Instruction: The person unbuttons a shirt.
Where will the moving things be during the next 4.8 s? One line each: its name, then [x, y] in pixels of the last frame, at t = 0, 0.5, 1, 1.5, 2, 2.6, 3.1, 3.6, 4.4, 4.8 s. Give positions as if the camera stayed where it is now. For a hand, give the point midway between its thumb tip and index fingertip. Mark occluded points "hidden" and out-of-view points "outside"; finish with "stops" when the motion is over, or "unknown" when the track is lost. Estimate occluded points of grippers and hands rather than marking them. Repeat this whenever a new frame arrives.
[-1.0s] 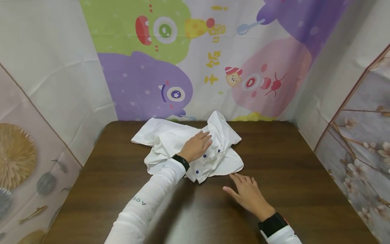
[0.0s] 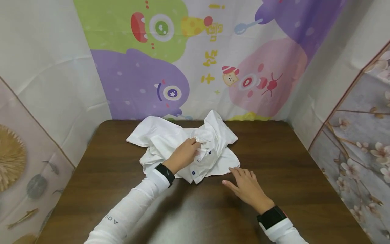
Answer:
white button-up shirt: [184, 146] [184, 148] [184, 155] [186, 160] [191, 164] [192, 159] [193, 161] [201, 171] [207, 173] [207, 176]
left hand: [197, 149] [189, 163] [185, 179] [184, 166] [183, 148] [175, 131] [162, 132] [177, 140] [166, 177] [153, 166]
right hand: [223, 172] [216, 149] [210, 161] [215, 159] [217, 138] [214, 138] [248, 157] unknown

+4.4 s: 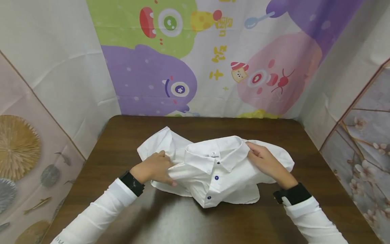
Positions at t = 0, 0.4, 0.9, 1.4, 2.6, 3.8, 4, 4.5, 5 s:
white button-up shirt: [213, 171] [214, 173] [207, 169] [208, 154] [203, 162] [202, 164] [203, 163] [200, 179] [200, 179]
left hand: [172, 173] [160, 162] [161, 138] [163, 112] [155, 155] [149, 162] [147, 149] [146, 162] unknown
right hand: [239, 147] [246, 142] [245, 147] [235, 114] [247, 148] [244, 159] [249, 145] [249, 167] unknown

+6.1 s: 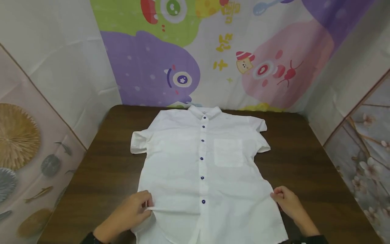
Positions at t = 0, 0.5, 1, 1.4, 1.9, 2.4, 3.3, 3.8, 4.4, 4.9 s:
left hand: [151, 207] [169, 202] [184, 190] [189, 192] [193, 200] [196, 197] [210, 171] stops
right hand: [265, 192] [240, 189] [215, 198] [200, 202] [203, 202] [204, 197] [213, 171] [212, 168] stops

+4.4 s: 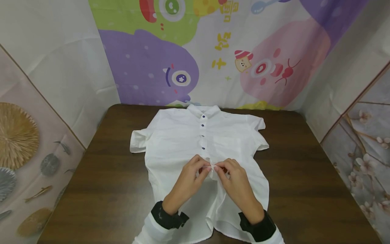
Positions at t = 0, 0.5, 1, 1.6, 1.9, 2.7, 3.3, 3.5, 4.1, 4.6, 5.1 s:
left hand: [209, 167] [208, 168] [207, 171] [197, 181] [192, 188] [193, 187] [201, 168] [203, 166] [206, 165] stops
right hand: [212, 166] [211, 165] [216, 164] [225, 178] [229, 184] [203, 175] [206, 169] [208, 166] [209, 164] stops

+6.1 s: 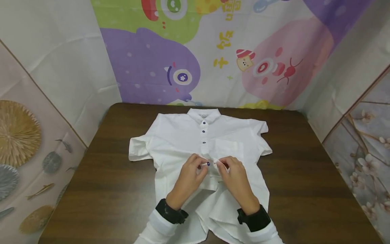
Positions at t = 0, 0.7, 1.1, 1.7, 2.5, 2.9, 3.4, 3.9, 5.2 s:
left hand: [205, 163] [199, 178] [201, 177] [199, 168] [209, 152] [208, 154] [207, 155] [206, 156] [198, 176]
right hand: [215, 161] [218, 168] [204, 163] [210, 151] [212, 153] [212, 154] [211, 154] [213, 154] [210, 164]

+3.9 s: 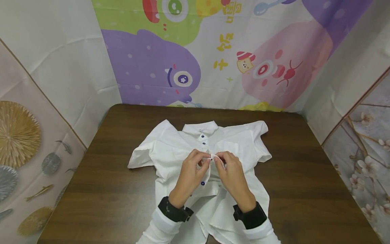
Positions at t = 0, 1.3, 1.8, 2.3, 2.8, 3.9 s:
left hand: [207, 157] [199, 178] [200, 176] [199, 161] [209, 147] [206, 155]
right hand: [214, 155] [211, 165] [207, 165] [210, 156] [213, 148] [216, 153]

